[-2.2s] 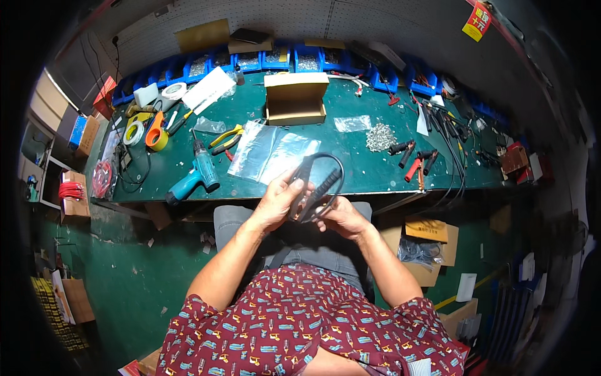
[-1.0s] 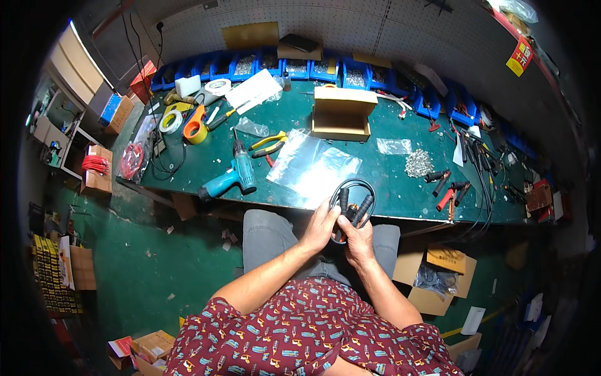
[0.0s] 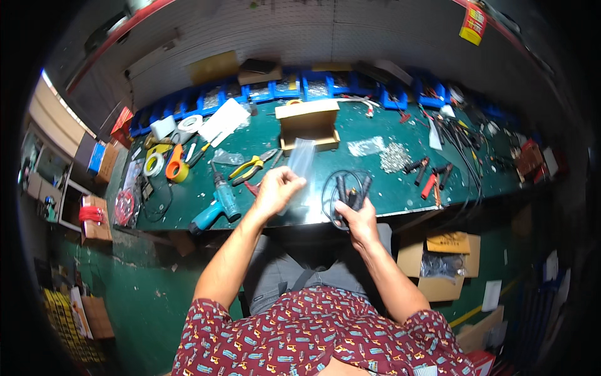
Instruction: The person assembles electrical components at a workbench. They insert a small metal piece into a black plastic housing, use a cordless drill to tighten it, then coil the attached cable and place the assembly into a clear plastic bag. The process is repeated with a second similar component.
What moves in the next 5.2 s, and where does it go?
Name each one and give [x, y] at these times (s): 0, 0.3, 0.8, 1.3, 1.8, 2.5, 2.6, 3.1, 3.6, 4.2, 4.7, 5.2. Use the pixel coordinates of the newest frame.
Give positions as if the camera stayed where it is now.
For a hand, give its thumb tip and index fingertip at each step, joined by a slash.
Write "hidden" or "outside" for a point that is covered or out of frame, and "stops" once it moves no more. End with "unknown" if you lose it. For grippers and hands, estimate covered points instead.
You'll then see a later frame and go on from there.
coiled black cable with clamp: [347, 196] [352, 192] [365, 187] [396, 195] [370, 206] [353, 218] [352, 219] [354, 220] [354, 219] [351, 215] [352, 204] [345, 196]
clear plastic zip bag: [297, 171] [325, 183] [333, 191] [341, 189] [348, 193] [352, 198] [347, 198] [340, 202] [345, 210] [347, 206] [349, 199] [341, 194]
left hand: [303, 182]/[295, 186] [332, 208]/[323, 207] [319, 185]/[311, 192] [323, 182]/[315, 186] [334, 187]/[327, 192] [340, 196]/[332, 199] [341, 198]/[333, 200] [327, 216]/[328, 210] [324, 218]/[324, 215] [319, 218]/[317, 216] [332, 220]/[329, 219] [329, 221]/[328, 219]
right hand: [337, 202]/[345, 194] [336, 199]/[344, 192] [352, 196]/[363, 194] [387, 197]/[394, 194] [371, 214]/[371, 204] [356, 240]/[359, 205] [356, 240]/[359, 205] [355, 224]/[355, 209] [358, 212]/[363, 201] [359, 213]/[359, 207] [365, 200]/[375, 196] [368, 188]/[359, 187]

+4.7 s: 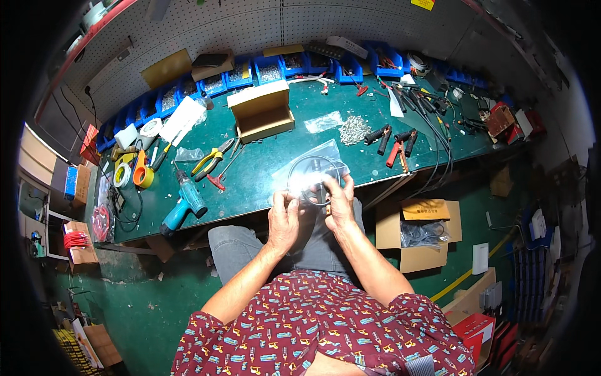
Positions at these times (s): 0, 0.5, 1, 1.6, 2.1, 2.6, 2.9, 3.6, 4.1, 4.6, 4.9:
coiled black cable with clamp: [314, 180] [307, 174] [302, 172] [304, 174] [303, 177] [300, 178] [299, 177] [289, 144] [287, 176] [281, 171] [280, 169]
clear plastic zip bag: [309, 176] [302, 173] [298, 168] [299, 176] [298, 179] [294, 179] [293, 178] [287, 157] [288, 171] [284, 166] [278, 165]
left hand: [295, 200]/[292, 199] [292, 201]/[291, 198] [292, 202]/[292, 198] [288, 196]/[286, 195] [288, 202]/[287, 200] [286, 200]/[285, 200] [286, 201]/[284, 200] [247, 152]/[248, 157] [250, 157]/[251, 167] [253, 150]/[252, 154] [250, 151]/[247, 138]
right hand: [325, 175]/[337, 170] [330, 163]/[320, 163] [322, 159]/[317, 161] [319, 159]/[314, 157] [312, 162]/[309, 158] [309, 163]/[310, 161] [305, 164]/[308, 159] [321, 133]/[322, 136] [325, 135]/[327, 141] [313, 147]/[314, 128] [308, 142]/[305, 140]

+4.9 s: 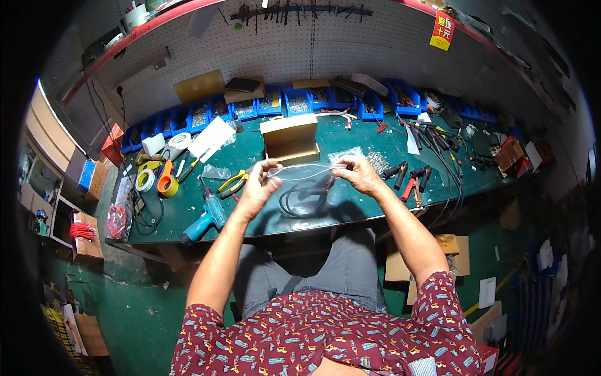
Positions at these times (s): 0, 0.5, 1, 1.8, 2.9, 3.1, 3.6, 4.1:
coiled black cable with clamp: [304, 196] [310, 201] [294, 209] [324, 240] [402, 268] [433, 264] stops
clear plastic zip bag: [303, 193] [309, 196] [295, 207] [321, 232] [402, 259] [431, 260] [433, 266] [433, 266]
left hand: [280, 177]/[278, 164] [279, 173]/[279, 174] [299, 179]/[297, 181] [328, 205]/[320, 207] [378, 236]/[378, 234] [370, 247]/[372, 245] [356, 260]/[357, 259] [349, 273]/[349, 267]
right hand: [333, 173]/[330, 171] [344, 172]/[346, 176] [308, 186]/[309, 177] [370, 241]/[373, 236] [451, 256]/[447, 256] [458, 260]/[459, 259] [382, 284]/[379, 290] [385, 283]/[382, 294]

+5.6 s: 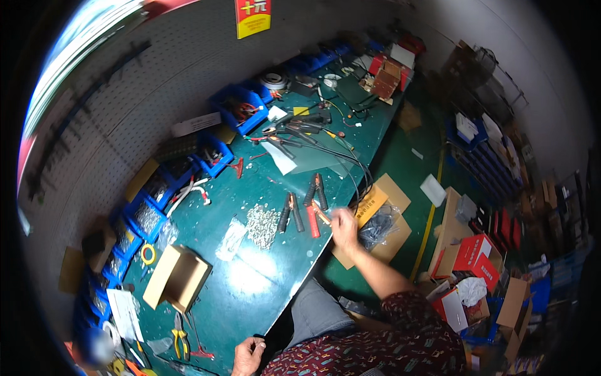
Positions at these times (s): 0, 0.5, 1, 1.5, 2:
bunch of black cables with clamps: [331, 150] [322, 152] [332, 110] [347, 91] [298, 147]
left hand: [263, 344]/[262, 342] [251, 310]/[249, 310] [258, 298]/[255, 296] [242, 320]/[239, 317] [240, 319]/[237, 310]
right hand: [335, 216]/[334, 214] [347, 176]/[353, 174] [338, 101]/[342, 104] [361, 47]/[367, 51] [292, 30]/[277, 47]

